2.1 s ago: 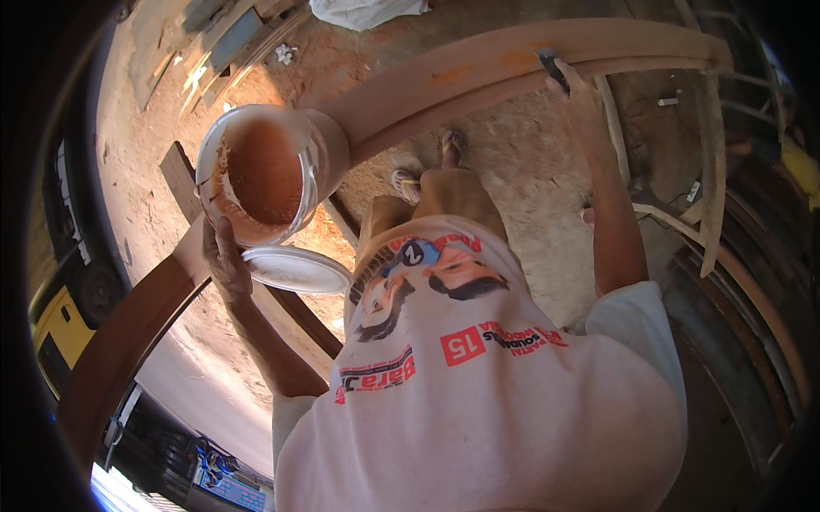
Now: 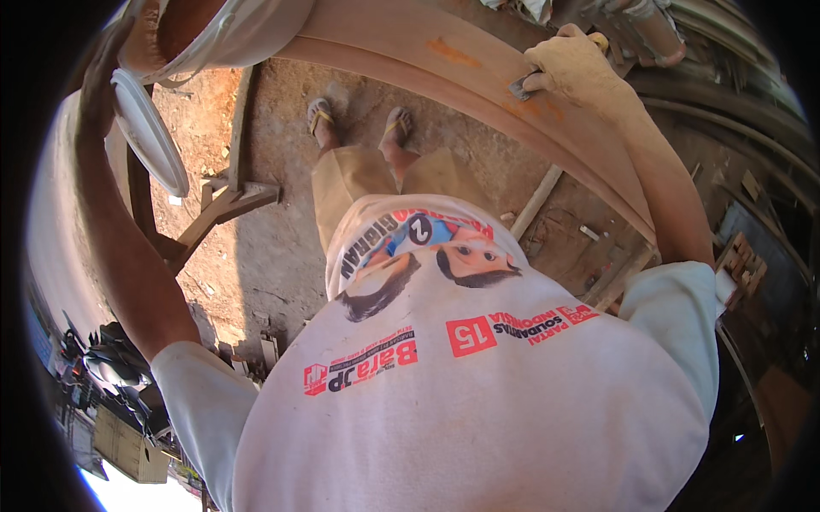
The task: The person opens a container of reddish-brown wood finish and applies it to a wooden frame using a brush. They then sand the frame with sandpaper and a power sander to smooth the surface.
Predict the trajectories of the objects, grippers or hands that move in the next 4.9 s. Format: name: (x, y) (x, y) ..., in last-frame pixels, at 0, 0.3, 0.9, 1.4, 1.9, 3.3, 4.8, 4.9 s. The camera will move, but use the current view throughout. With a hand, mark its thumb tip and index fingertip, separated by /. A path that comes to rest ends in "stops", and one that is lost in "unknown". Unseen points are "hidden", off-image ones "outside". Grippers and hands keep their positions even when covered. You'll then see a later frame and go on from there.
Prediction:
white plastic bucket of reddish-brown wood filler: hidden hidden (213, 32) (218, 17) (229, 3) outside (239, 1) (239, 4)
round white plastic lid: hidden hidden (148, 141) (156, 145) (166, 140) (175, 126) (183, 131) (184, 127)
putty knife with wooden handle: (532, 83) (536, 93) (521, 89) (533, 140) (575, 181) (541, 144) (531, 114) (526, 106)
right hand: (527, 93)/(544, 80) (536, 104)/(552, 88) (525, 86)/(546, 72) (531, 146)/(540, 142) (572, 185)/(575, 186) (540, 147)/(529, 160) (538, 133)/(532, 107) (536, 126)/(526, 102)

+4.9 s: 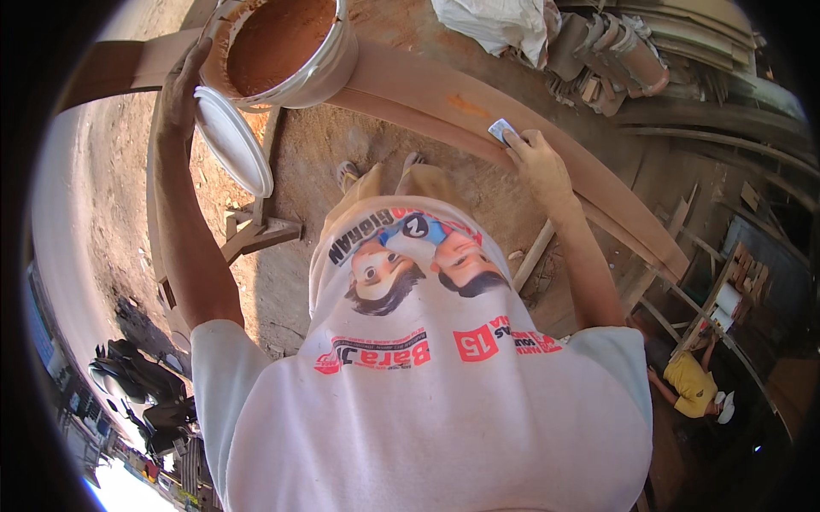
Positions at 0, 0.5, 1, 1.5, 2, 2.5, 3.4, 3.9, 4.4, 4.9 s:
white plastic bucket of reddish-brown wood filler: (282, 51) (275, 57) (264, 56) (259, 55) (257, 59) (254, 57) (257, 63) (258, 58) (261, 57) (263, 54)
round white plastic lid: (234, 142) (228, 142) (217, 149) (213, 147) (211, 152) (208, 153) (216, 152) (216, 148) (220, 144) (228, 139)
putty knife with wooden handle: (506, 134) (494, 71) (559, 177) (533, 112) (530, 147) (508, 136) (498, 137) (506, 143) (481, 129) (475, 123)
left hand: (201, 43)/(213, 33) (193, 51)/(200, 42) (179, 67)/(192, 51) (177, 63)/(190, 53) (177, 63)/(189, 54) (175, 70)/(189, 59) (176, 70)/(189, 60) (179, 66)/(192, 56) (182, 63)/(199, 57) (186, 64)/(201, 53)
right hand: (516, 150)/(506, 131) (500, 80)/(499, 66) (564, 191)/(561, 175) (537, 132)/(535, 117) (536, 164)/(533, 150) (519, 156)/(513, 142) (509, 160)/(503, 146) (510, 160)/(506, 146) (484, 142)/(479, 131) (477, 134)/(472, 124)

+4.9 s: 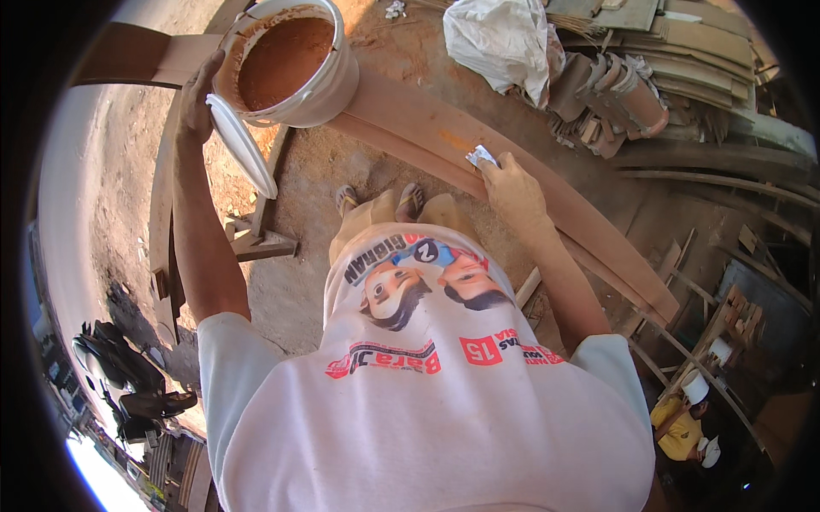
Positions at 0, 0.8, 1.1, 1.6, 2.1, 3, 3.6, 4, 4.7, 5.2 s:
white plastic bucket of reddish-brown wood filler: (287, 65) (298, 69) (309, 72) (295, 66) (299, 66) (304, 56) (304, 56) (295, 60) (331, 48) (311, 78)
round white plastic lid: (242, 146) (251, 144) (259, 148) (252, 154) (261, 147) (275, 138) (269, 144) (253, 178) (227, 104) (318, 47)
putty knife with wooden handle: (484, 160) (445, 127) (481, 150) (500, 162) (581, 166) (556, 196) (466, 167) (392, 45) (399, 51) (401, 67)
left hand: (212, 62)/(227, 54) (218, 59)/(230, 46) (219, 63)/(233, 50) (223, 60)/(244, 54) (231, 59)/(250, 58) (247, 46)/(263, 51) (248, 46)/(266, 56) (213, 89)/(240, 86) (191, 54)/(211, 59) outside
right hand: (485, 171)/(481, 161) (461, 152)/(458, 140) (488, 167)/(483, 155) (494, 163)/(495, 151) (590, 152)/(577, 150) (533, 193)/(521, 200) (448, 169)/(444, 171) (346, 49)/(367, 56) (363, 58)/(374, 61) (390, 61)/(385, 63)

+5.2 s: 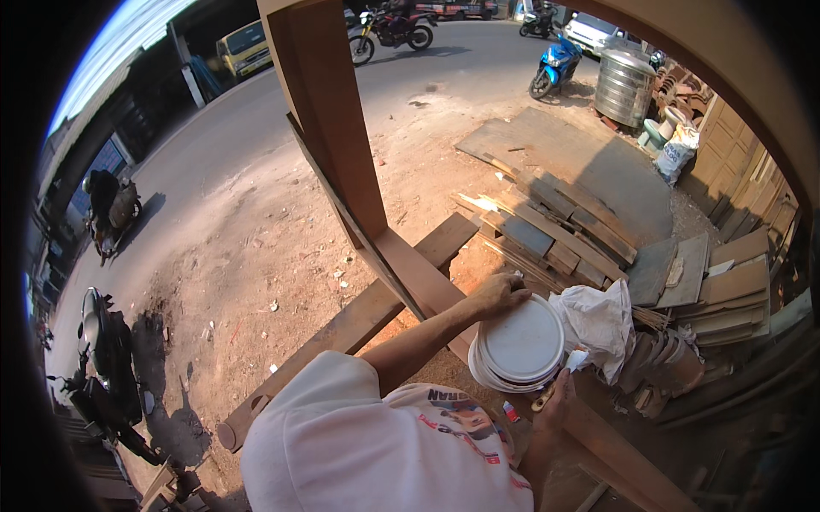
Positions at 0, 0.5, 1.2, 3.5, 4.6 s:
putty knife with wooden handle: (568, 372) (571, 374) (566, 371) (577, 372) (533, 447)
left hand: (528, 294)/(523, 292) (526, 302)/(525, 300) (510, 298)/(517, 295) (497, 309)/(492, 307) (504, 324)/(508, 326)
right hand: (568, 370)/(555, 365) (555, 375)/(547, 377) (550, 371)/(547, 379) (570, 382)/(586, 368) (527, 460)/(537, 452)

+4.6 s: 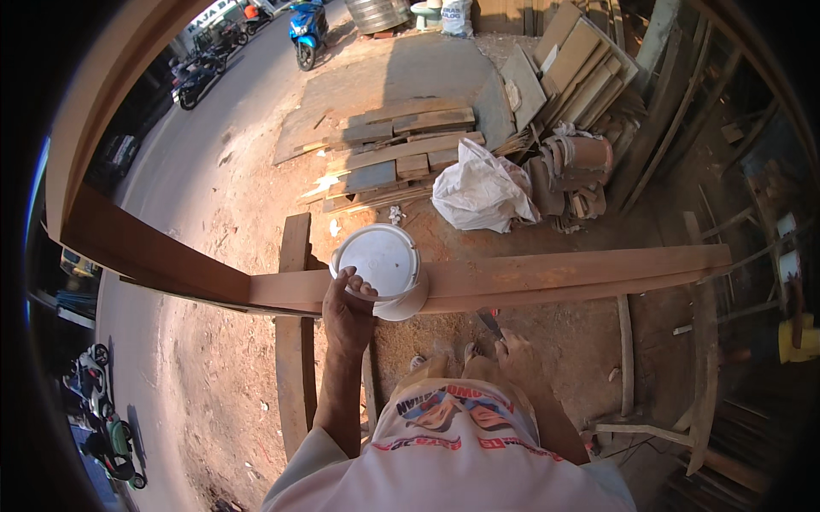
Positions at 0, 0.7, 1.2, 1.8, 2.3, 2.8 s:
white plastic bucket of reddish-brown wood filler: (384, 279) (501, 396) (556, 435) (566, 428) (561, 433) (561, 433)
round white plastic lid: (378, 262) (496, 383) (559, 434) (568, 427) (560, 429) (560, 429)
putty knife with wooden handle: (493, 329) (540, 472) outside outside (575, 509) (546, 453)
left hand: (340, 272)/(348, 269) (454, 346)/(483, 366) (563, 442)/(549, 445) (565, 433)/(557, 424) (467, 449)/(461, 449) (398, 451)/(399, 449)
right hand: (498, 343)/(502, 329) outside outside outside (578, 504)/(573, 505) (542, 453)/(540, 453)

